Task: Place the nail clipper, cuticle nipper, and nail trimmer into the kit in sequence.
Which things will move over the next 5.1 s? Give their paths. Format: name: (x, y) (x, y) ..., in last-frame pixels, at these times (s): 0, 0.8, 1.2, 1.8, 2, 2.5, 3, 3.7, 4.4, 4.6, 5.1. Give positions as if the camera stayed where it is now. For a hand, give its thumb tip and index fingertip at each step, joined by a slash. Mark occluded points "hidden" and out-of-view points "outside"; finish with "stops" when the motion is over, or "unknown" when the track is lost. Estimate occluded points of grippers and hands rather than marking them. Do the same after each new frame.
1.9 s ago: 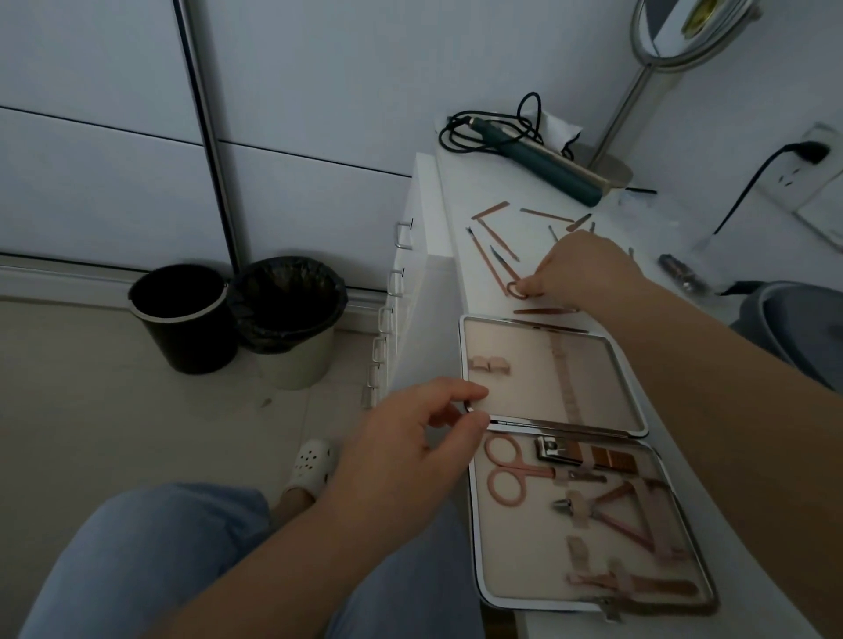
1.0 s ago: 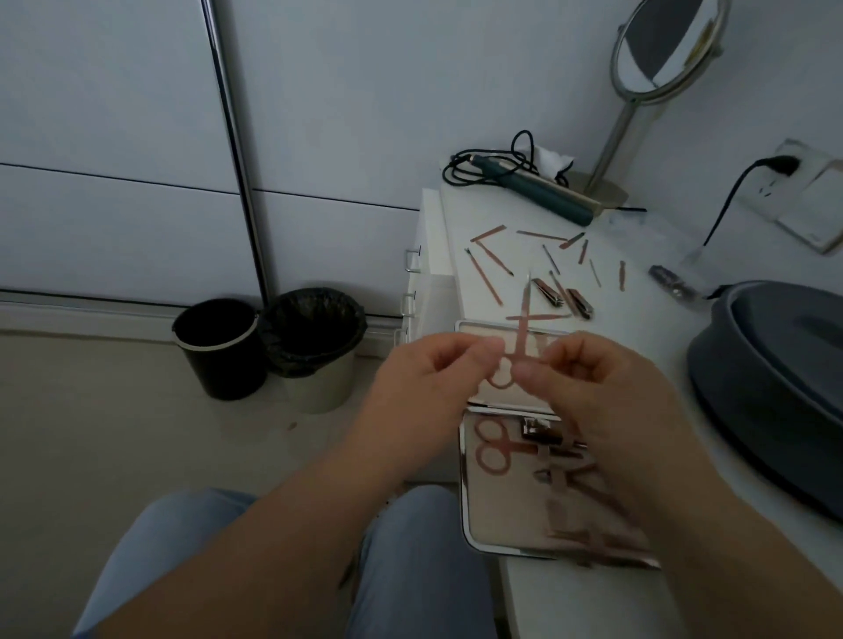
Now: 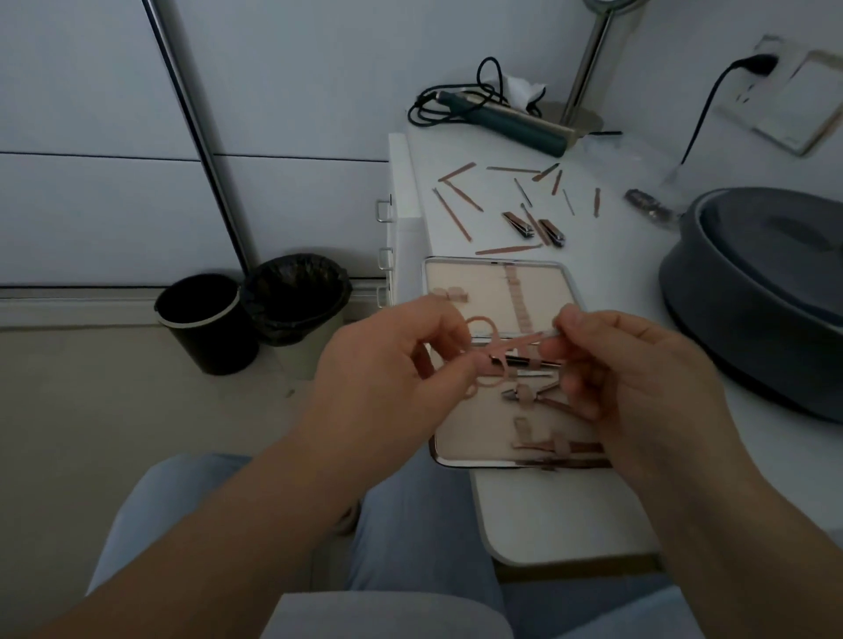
small rose-gold scissors: (506, 345) (455, 412) (455, 412) (460, 421) (478, 421) (507, 424) stops
left hand: (498, 356)/(484, 350) (433, 409)/(441, 397) (428, 415)/(435, 403) (435, 425)/(443, 413) (465, 423)/(460, 414) (491, 419)/(496, 411) (481, 423)/(481, 411) (476, 350)/(481, 335) (465, 329)/(472, 327) (464, 323)/(470, 326) (440, 293)/(452, 292)
right hand: (553, 306)/(541, 337) (589, 355)/(581, 349) (589, 356)/(580, 357) (590, 358)/(581, 359) (589, 359)/(582, 359) (586, 364)/(575, 366) (578, 366)/(571, 378) (575, 303)/(572, 317) (505, 208)/(507, 199) (479, 194)/(477, 179) (493, 172)/(497, 170)

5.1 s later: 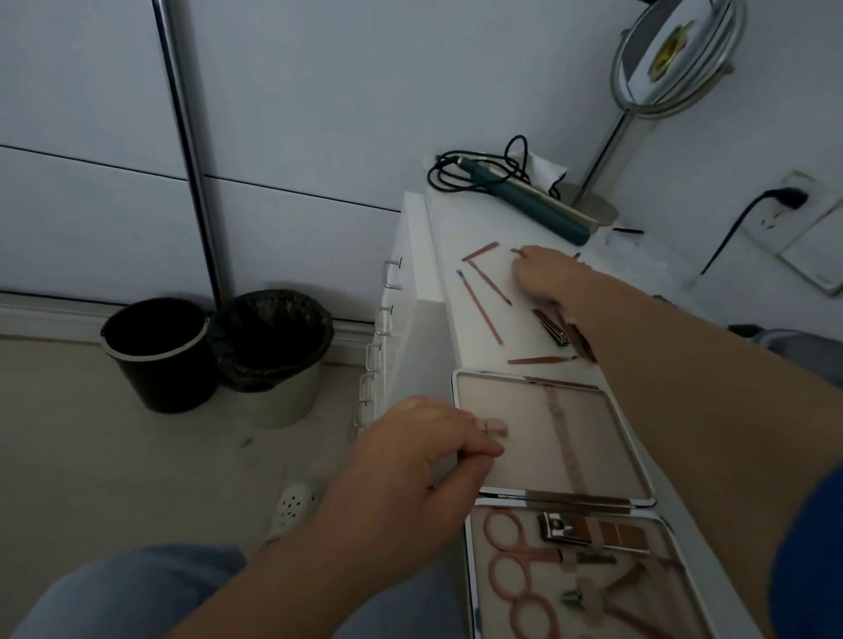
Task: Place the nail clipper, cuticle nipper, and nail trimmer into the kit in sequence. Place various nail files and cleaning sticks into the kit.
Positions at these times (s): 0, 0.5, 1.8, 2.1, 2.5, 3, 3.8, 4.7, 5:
metal nail file with pink handle: hidden hidden (552, 271) (554, 275) (553, 279) (535, 286) (543, 460) (504, 462) (519, 471)
left hand: (494, 452)/(506, 448) (486, 447)/(498, 418) (479, 434)/(499, 430) (479, 432)/(499, 425) (480, 438)/(500, 429) (486, 435)/(514, 447) (530, 486)/(535, 504) (506, 467)/(509, 452) (535, 483)/(531, 462)
right hand: (522, 261)/(522, 256) (540, 253)/(525, 235) (565, 286)/(579, 290) (568, 292)/(577, 293) (570, 290)/(583, 288) (535, 314)/(529, 303) (548, 441)/(559, 453) (605, 425)/(606, 420) (601, 430)/(602, 425)

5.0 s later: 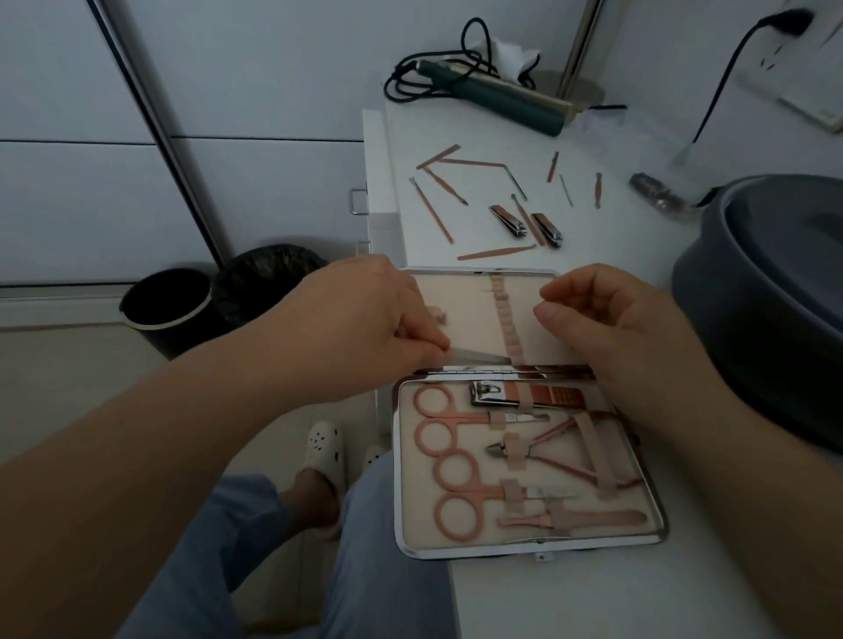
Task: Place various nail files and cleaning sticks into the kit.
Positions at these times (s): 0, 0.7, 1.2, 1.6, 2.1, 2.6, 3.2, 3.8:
metal nail file with pink handle: (458, 353) (489, 361) (510, 361) stops
flat rose-gold manicure stick: (439, 157) (439, 157) (439, 157) (439, 157) (439, 157) (439, 157) (427, 159) (406, 161)
left hand: (454, 353)/(463, 340) (444, 372)/(468, 347) (478, 371)/(506, 343) (463, 353)/(483, 309) (437, 302)/(440, 276) (410, 290)/(433, 270) (415, 297)/(435, 282) (422, 285)/(433, 252)
right hand: (533, 300)/(533, 295) (551, 291)/(545, 292) (546, 293)/(541, 300) (527, 309)/(535, 307) (499, 332)/(503, 326) (453, 141)/(447, 144) (419, 145)/(423, 148) (402, 155)/(399, 159)

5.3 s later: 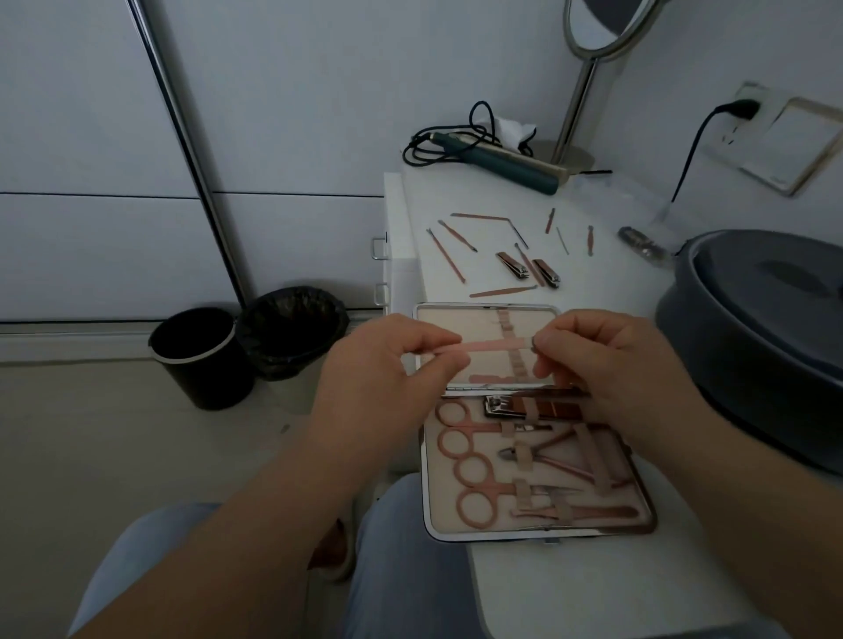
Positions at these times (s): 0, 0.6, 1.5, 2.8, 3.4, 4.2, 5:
flat rose-gold manicure stick: (487, 345) (534, 334) (559, 366) (532, 372) (518, 374) stops
left hand: (465, 347)/(467, 332) (506, 335)/(510, 331) (497, 358)/(508, 349) (499, 371)/(522, 355) (499, 366)/(513, 332) (445, 345)/(460, 335) (449, 338)/(462, 323)
right hand: (527, 329)/(524, 357) (558, 308)/(548, 335) (592, 350)/(608, 383) (531, 356)/(536, 369) (534, 329)/(540, 338) (470, 216)/(473, 213) (460, 196)/(453, 184)

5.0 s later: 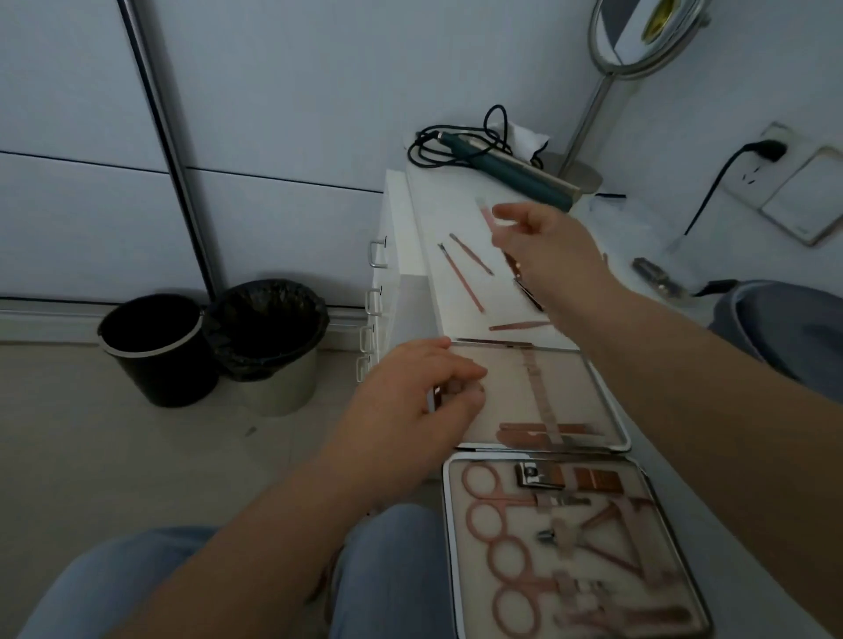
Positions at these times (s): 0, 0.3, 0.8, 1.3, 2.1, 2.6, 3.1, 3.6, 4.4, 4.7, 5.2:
slim rose-gold stick with blade tip: (495, 228) (527, 328) (570, 411) (624, 416) (587, 418) (576, 417) (563, 417) (547, 420) stops
left hand: (479, 387)/(494, 370) (527, 377)/(527, 373) (533, 417)/(525, 448) (524, 417)/(525, 390) (528, 417)/(531, 388) (531, 440)/(547, 395) (537, 442)/(551, 396) (539, 437)/(543, 400) (484, 426)/(516, 380) (486, 391)/(520, 365) (471, 394)/(506, 378)
right hand: (492, 220)/(485, 205) (511, 326)/(496, 323) (591, 372)/(583, 373) (666, 393)/(663, 403) (607, 404)/(610, 406) (592, 403)/(600, 413) (567, 404)/(577, 418) (545, 395)/(555, 412) (561, 419)/(557, 419) (561, 417)/(558, 421) (534, 313)/(520, 307)

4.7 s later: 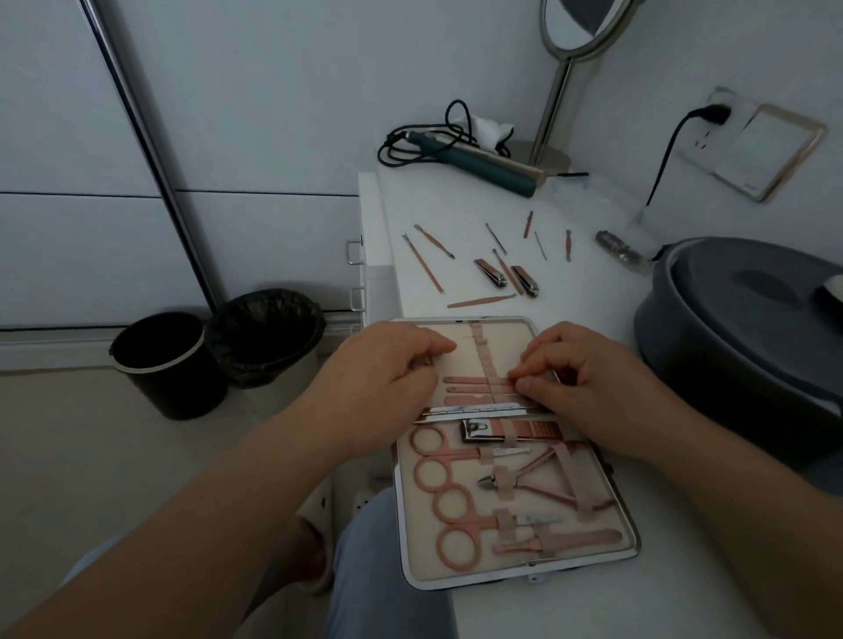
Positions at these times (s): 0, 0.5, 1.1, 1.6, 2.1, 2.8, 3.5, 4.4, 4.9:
tapered rose-gold cleaning stick: (481, 300) (479, 301) (481, 303) (526, 361) (525, 369) (511, 369) (504, 371) (500, 372) (492, 373)
left hand: (431, 359)/(464, 335) (420, 364)/(452, 348) (421, 369)/(452, 345) (455, 371)/(471, 364) (458, 375)/(474, 361) (457, 376)/(475, 357) (466, 384)/(478, 356) (470, 388)/(469, 359) (409, 370)/(447, 332)
right hand: (505, 380)/(500, 382) (486, 290)/(475, 286) (493, 293)/(489, 299) (546, 345)/(543, 360) (538, 352)/(534, 365) (517, 357)/(521, 352) (508, 362)/(515, 367) (516, 361)/(526, 365) (516, 361)/(526, 368)

